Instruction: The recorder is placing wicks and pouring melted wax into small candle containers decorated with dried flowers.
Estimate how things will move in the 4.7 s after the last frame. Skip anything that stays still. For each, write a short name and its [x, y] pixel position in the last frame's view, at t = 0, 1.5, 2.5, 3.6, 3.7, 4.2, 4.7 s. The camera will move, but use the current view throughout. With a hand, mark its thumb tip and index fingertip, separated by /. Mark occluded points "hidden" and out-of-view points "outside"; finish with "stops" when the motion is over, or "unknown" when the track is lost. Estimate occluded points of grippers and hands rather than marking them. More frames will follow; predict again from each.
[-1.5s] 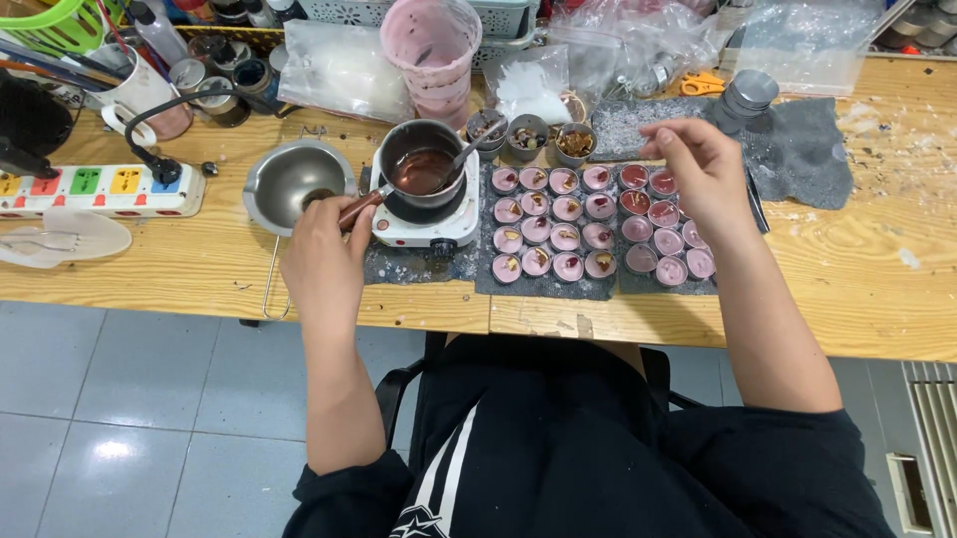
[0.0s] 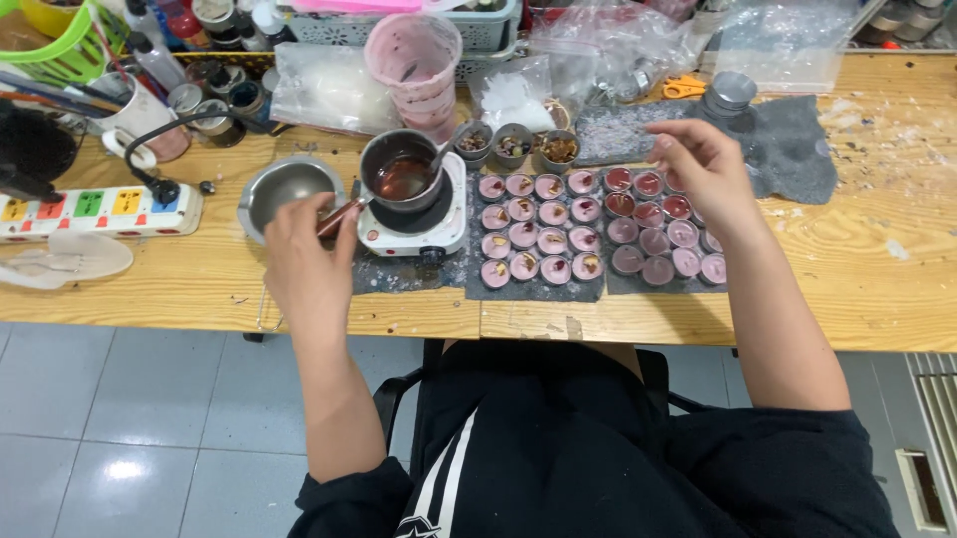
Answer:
small steel saucepan with wooden handle: [402, 170] [421, 165] stops
yellow-brown dried petal: hidden hidden hidden [567, 129] [575, 127] [652, 157] [649, 196]
left hand: [357, 216]/[329, 201] [549, 159]/[544, 142] [563, 142]/[558, 139] [563, 127]/[555, 125] [571, 133]/[565, 126] [640, 165]/[650, 133] [612, 187]/[618, 180]
right hand: [659, 142]/[646, 132] [724, 156]/[722, 150] [676, 157]/[669, 150] [576, 143]/[574, 127] [582, 136]/[577, 119] [664, 162]/[662, 155] [660, 205]/[663, 194]

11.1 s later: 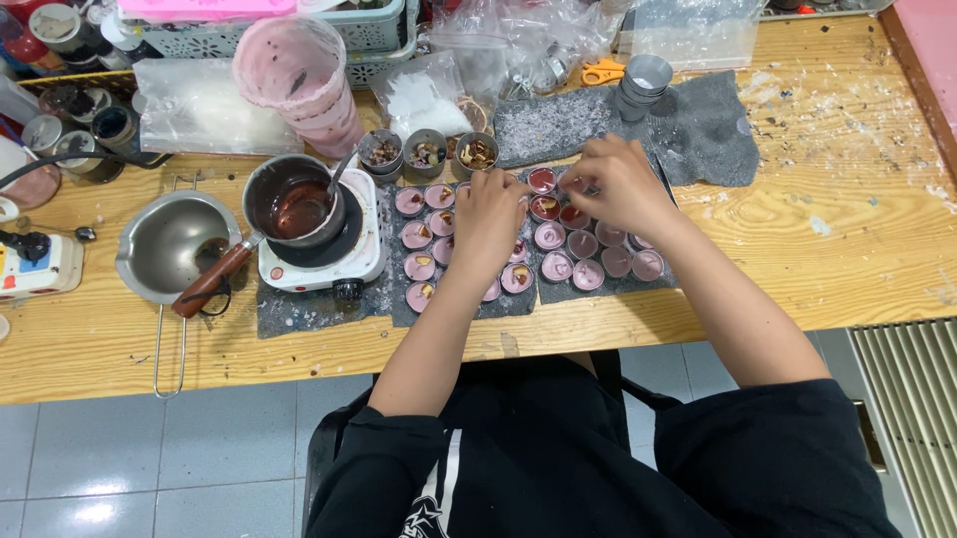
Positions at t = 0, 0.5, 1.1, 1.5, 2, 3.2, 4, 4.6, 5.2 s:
left hand: [522, 209]/[528, 190] [464, 185]/[469, 155] [471, 175]/[463, 143] [474, 149]/[471, 144] [462, 147]/[459, 143] [464, 164]/[466, 146] [470, 166]/[464, 150] [467, 159]/[463, 141] [463, 159]/[459, 142]
right hand: [570, 198]/[567, 190] [495, 150]/[484, 137] [486, 147]/[484, 139] [490, 149]/[488, 141] [496, 145]/[489, 135] [492, 150]/[495, 139] [490, 160]/[490, 148] [488, 148]/[482, 142] [487, 145]/[480, 132]

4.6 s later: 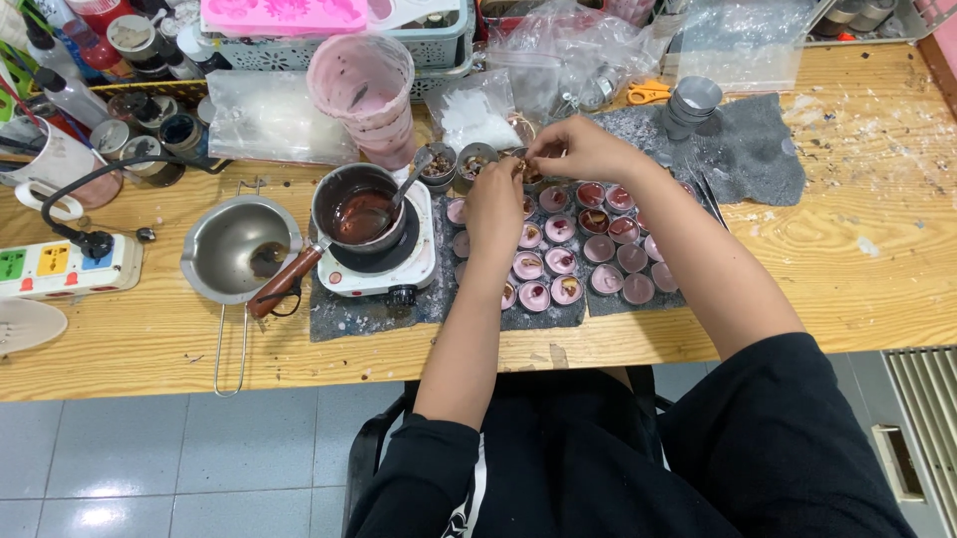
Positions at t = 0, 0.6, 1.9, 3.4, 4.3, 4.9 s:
small tan dried petal: hidden hidden hidden [613, 205] [606, 248] [603, 249]
left hand: [517, 177]/[513, 160] [513, 177]/[509, 161] [522, 191]/[518, 177] [605, 216]/[605, 208] [597, 252]/[601, 243] [587, 234]/[584, 227]
right hand: [537, 167]/[530, 161] [536, 164]/[530, 152] [539, 174]/[538, 164] [626, 211]/[623, 202] [620, 254]/[621, 243] [628, 256]/[622, 241]

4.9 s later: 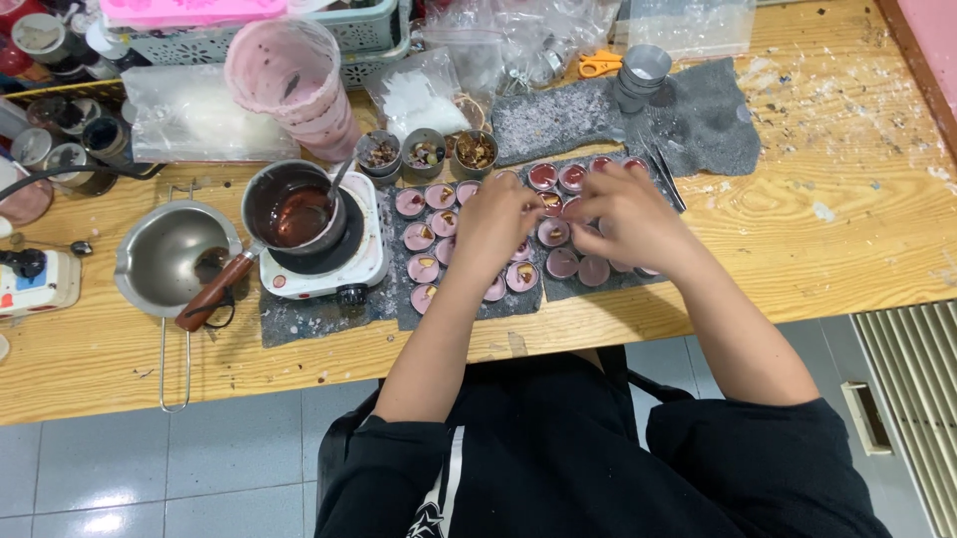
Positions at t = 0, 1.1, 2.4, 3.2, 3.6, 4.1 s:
left hand: [540, 217]/[537, 209] [479, 183]/[469, 154] [487, 180]/[473, 152] [473, 159]/[472, 143] [477, 153]/[475, 143] [471, 170]/[468, 151]
right hand: [577, 237]/[571, 222] [494, 149]/[491, 140] [495, 144]/[493, 135] [496, 146]/[489, 139] [494, 144]/[487, 139] [493, 141]/[487, 131]

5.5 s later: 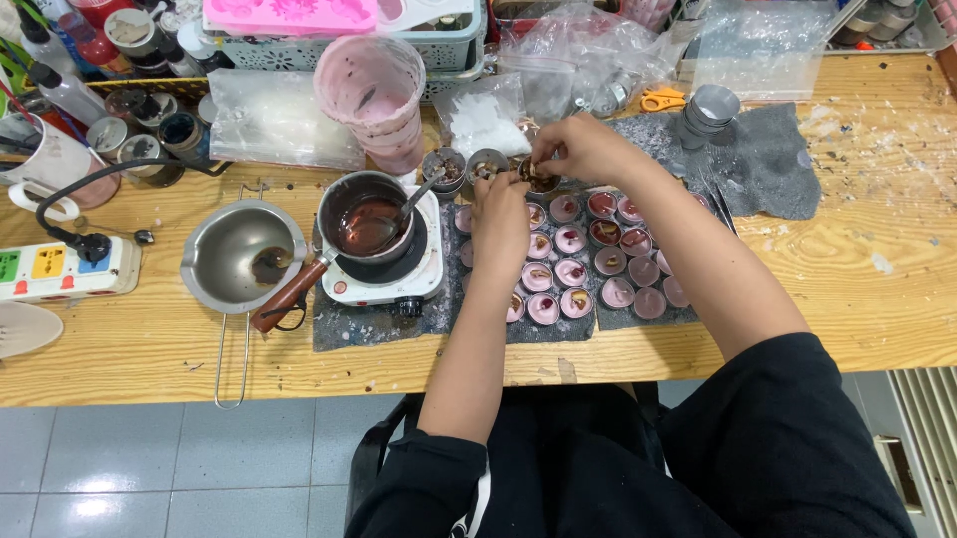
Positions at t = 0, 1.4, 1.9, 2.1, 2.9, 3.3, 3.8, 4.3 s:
small brown dried petal: hidden [539, 170] [567, 186] [625, 219] [661, 291] stops
left hand: [520, 205]/[528, 185] [528, 197]/[524, 173] [558, 195]/[556, 186] [593, 230]/[594, 218] [629, 300]/[636, 290] [624, 299]/[639, 290] [623, 286]/[633, 276] [506, 360]/[522, 325]
right hand: [543, 171]/[536, 160] [551, 173]/[545, 167] [574, 189]/[570, 182] [626, 227]/[625, 216] [678, 304]/[660, 290] [674, 308]/[662, 292] [681, 310]/[669, 295] [860, 390]/[857, 354]

